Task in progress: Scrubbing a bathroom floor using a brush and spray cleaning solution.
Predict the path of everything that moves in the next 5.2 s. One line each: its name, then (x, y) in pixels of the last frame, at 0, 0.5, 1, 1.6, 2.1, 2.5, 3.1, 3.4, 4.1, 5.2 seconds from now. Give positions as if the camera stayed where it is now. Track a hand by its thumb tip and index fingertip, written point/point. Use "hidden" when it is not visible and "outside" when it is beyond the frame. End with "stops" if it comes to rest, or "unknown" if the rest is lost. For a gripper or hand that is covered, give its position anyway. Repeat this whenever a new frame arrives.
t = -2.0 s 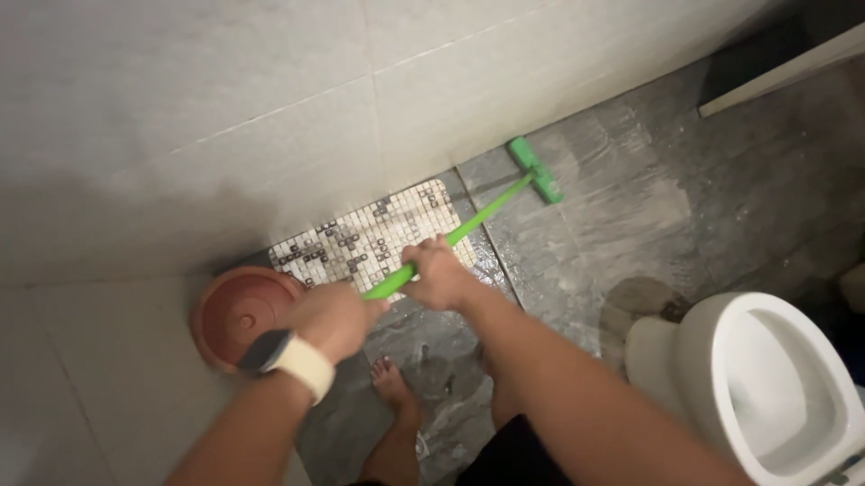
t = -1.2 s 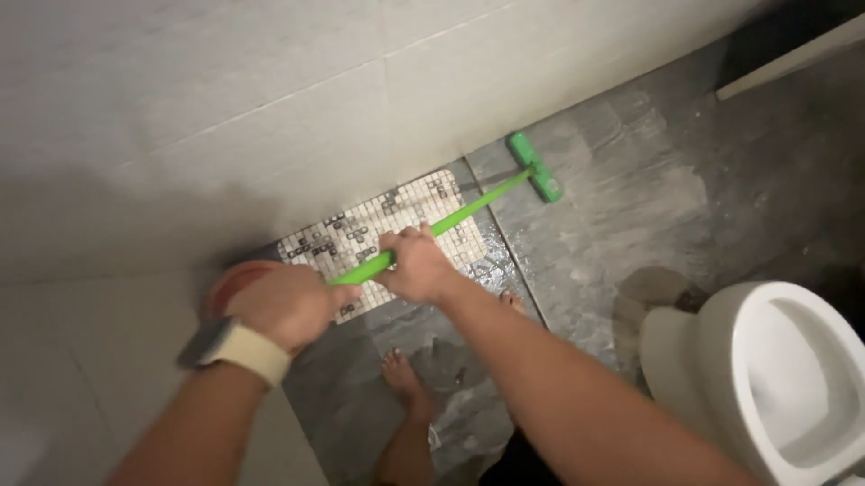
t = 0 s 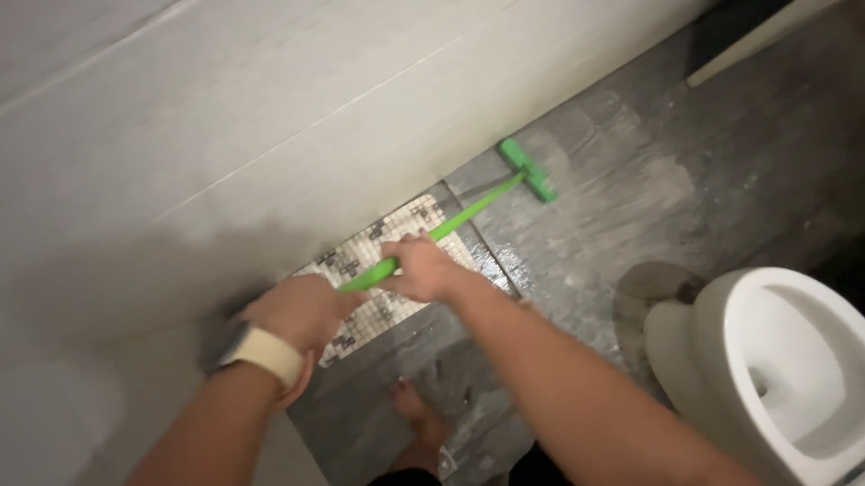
green long-handled floor brush: (462, 217) (619, 108) (661, 93) (475, 213) (617, 166) (705, 174) (482, 243) (554, 210) (721, 179) (619, 229)
left hand: (363, 301)/(338, 311) (551, 170)/(531, 181) (594, 167)/(575, 181) (317, 322)/(306, 318) (549, 238)/(530, 247) (641, 218)/(620, 231) (327, 329)/(327, 320) (450, 287)/(424, 292) (643, 226)/(625, 231) (525, 280)/(503, 281)
right hand: (379, 288)/(389, 271) (550, 174)/(550, 155) (589, 165)/(586, 151) (371, 285)/(379, 253) (549, 225)/(552, 209) (625, 233)/(630, 217) (371, 314)/(379, 277) (465, 271)/(471, 255) (634, 234)/(640, 215) (517, 272)/(530, 261)

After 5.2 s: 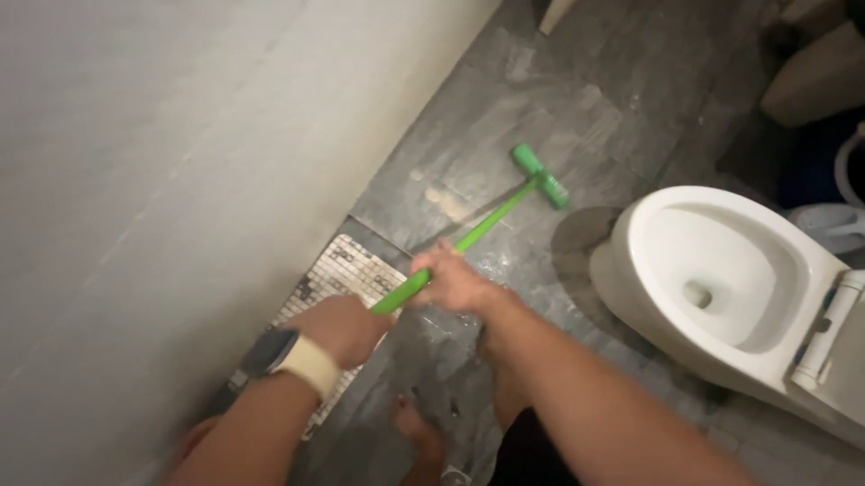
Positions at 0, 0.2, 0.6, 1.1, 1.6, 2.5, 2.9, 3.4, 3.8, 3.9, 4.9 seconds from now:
green long-handled floor brush: (478, 231) (522, 201) (556, 168) (497, 194) (501, 242) (572, 143) (591, 143) (669, 72) (771, 97) (785, 108) (734, 83)
left hand: (392, 328)/(382, 331) (440, 282)/(427, 286) (471, 238)/(453, 244) (402, 280)/(390, 285) (406, 277)/(381, 274) (477, 125)/(442, 128) (498, 132)/(481, 134) (604, 40)/(575, 19) (717, 54)/(690, 59) (745, 62)/(714, 74) (666, 15)/(650, 13)
right hand: (406, 306)/(417, 289) (454, 268)/(461, 249) (480, 237)/(491, 217) (418, 268)/(432, 250) (446, 259)/(445, 272) (468, 132)/(448, 141) (499, 150)/(488, 151) (577, 56)/(573, 58) (671, 101)/(661, 102) (679, 123)/(666, 125) (629, 74)/(611, 75)

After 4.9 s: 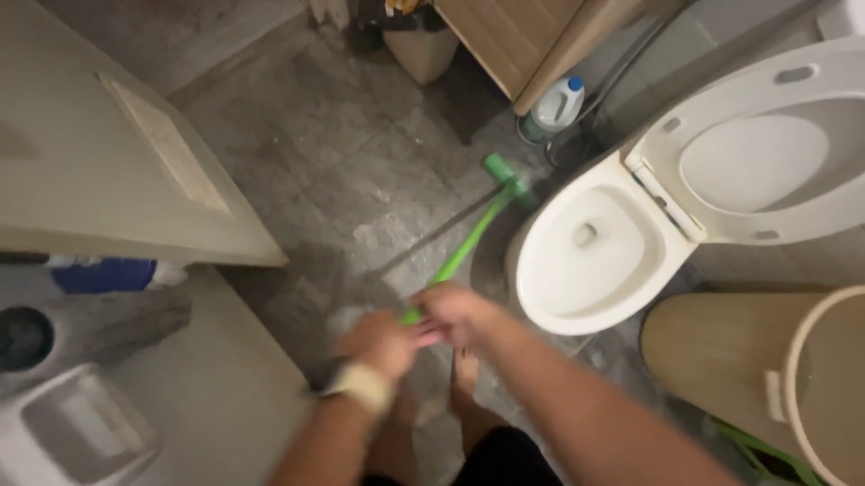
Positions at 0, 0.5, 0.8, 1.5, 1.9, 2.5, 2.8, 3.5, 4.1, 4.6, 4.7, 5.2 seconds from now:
green long-handled floor brush: (470, 242) (444, 254) (491, 219) (493, 215) (444, 269) (470, 246) (515, 205) (445, 278) (523, 219) (440, 286) (455, 268) (503, 239)
left hand: (423, 346)/(403, 335) (385, 341)/(350, 347) (442, 279)/(426, 283) (461, 287)/(446, 286) (382, 369)/(362, 385) (414, 334)/(405, 339) (485, 271)/(480, 274) (392, 385)/(372, 397) (464, 305)/(438, 312) (362, 385)/(330, 408) (399, 350)/(369, 365) (454, 316)/(442, 328)
right hand: (415, 297)/(406, 306) (369, 303)/(363, 313) (441, 256)/(436, 268) (447, 250)/(442, 260) (379, 336)/(372, 347) (420, 299)/(415, 307) (475, 246)/(474, 256) (381, 343)/(374, 355) (486, 261)/(480, 281) (356, 339)/(347, 355) (387, 311)/(379, 328) (459, 279)/(455, 306)

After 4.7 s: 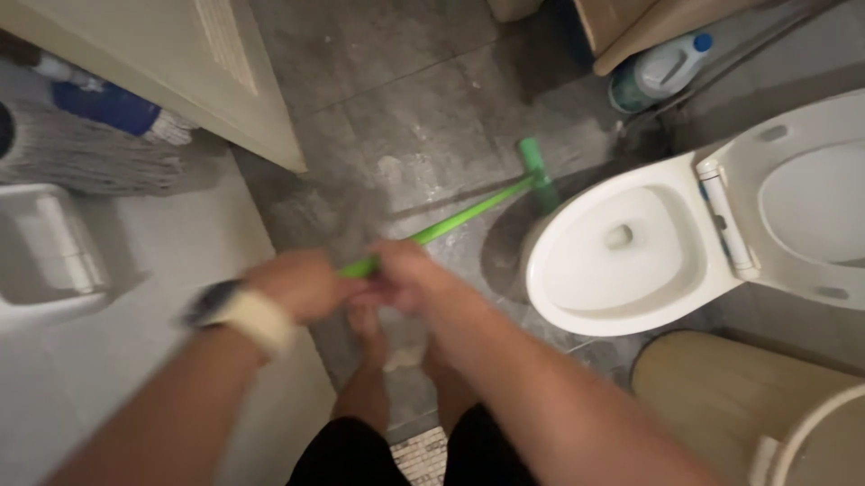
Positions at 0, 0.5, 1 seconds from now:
green long-handled floor brush: (456, 221) (518, 207) (440, 155)
left hand: (366, 286)/(332, 293) (438, 271)/(422, 280) (346, 150)/(320, 142)
right hand: (370, 246)/(357, 261) (457, 237)/(444, 264) (503, 166)/(502, 182)

